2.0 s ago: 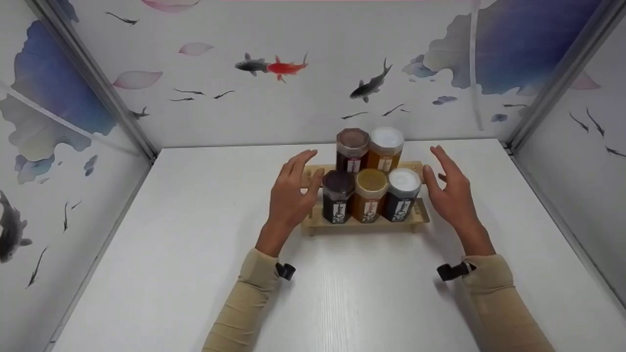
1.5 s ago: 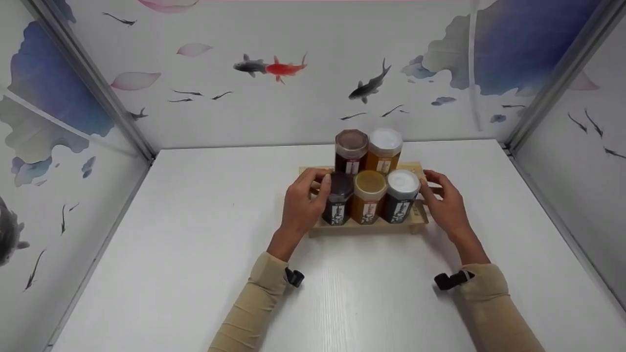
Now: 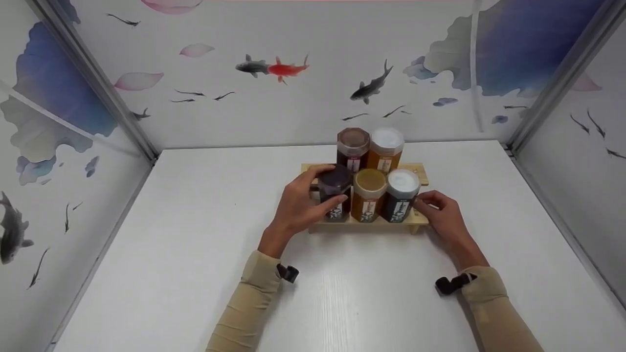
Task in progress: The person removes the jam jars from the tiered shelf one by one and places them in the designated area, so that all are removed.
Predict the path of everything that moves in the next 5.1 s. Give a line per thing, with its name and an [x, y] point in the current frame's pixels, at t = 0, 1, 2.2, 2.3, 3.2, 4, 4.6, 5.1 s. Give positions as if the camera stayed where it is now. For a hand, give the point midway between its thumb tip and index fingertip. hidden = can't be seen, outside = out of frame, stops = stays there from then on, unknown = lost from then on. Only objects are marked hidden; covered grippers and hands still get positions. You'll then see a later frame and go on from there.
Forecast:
dark purple jam jar with dark lid: [335, 193] [268, 173] [274, 182] stops
amber jam jar with yellow lid: [369, 196] [369, 196] [369, 196] [369, 196] [365, 199] [342, 183] [261, 156] [238, 164]
left hand: [343, 183] [278, 163] [299, 164] [314, 166] [377, 202] [351, 179] [272, 150] [248, 155]

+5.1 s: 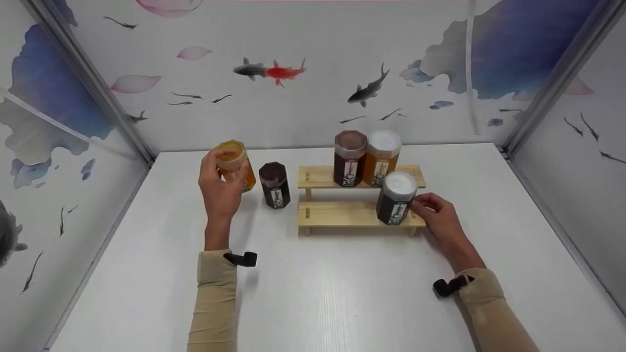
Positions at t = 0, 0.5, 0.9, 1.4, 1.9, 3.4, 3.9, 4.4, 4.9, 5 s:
amber jam jar with yellow lid: [236, 166] [245, 185] stops
black jam jar with white lid: [396, 198] [396, 198] [396, 198] [396, 198] [396, 198] [394, 204] [359, 205] [305, 197] [282, 200] [282, 202]
left hand: [246, 158] [254, 176] [256, 179] [257, 173] [323, 172] [404, 205] [370, 201] [314, 188] [290, 192] [291, 195]

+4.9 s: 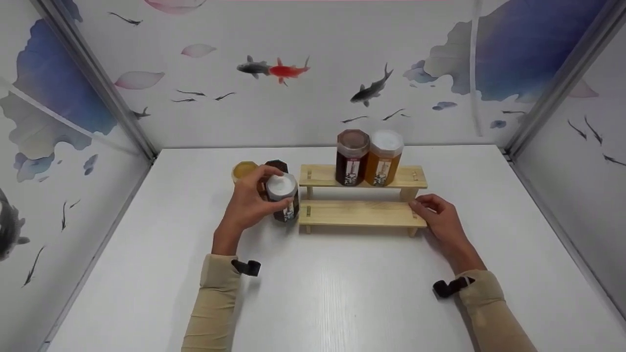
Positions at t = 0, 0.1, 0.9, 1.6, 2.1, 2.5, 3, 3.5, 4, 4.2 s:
dark red jam jar with brown lid: [352, 156] [352, 156] [352, 156] [352, 156] [353, 156] [350, 163] [332, 168] [277, 170] [241, 174] [246, 185]
left hand: [292, 190] [293, 194] [300, 199] [323, 179] [363, 152] [361, 160] [343, 165] [286, 165] [249, 169] [252, 177]

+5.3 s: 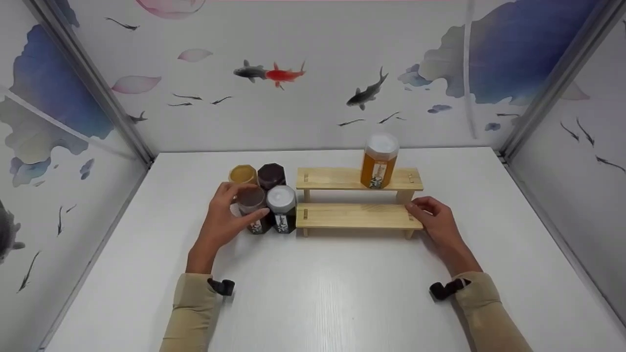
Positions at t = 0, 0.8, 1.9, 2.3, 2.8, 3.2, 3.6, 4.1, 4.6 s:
amber jam jar with white lid: [379, 160] [379, 160] [371, 172] [351, 185] [281, 171] [242, 176] [214, 184] [214, 198] [224, 211]
left hand: [267, 199] [357, 183] [379, 169] [356, 176] [286, 165] [245, 169] [215, 178] [218, 188] [234, 203]

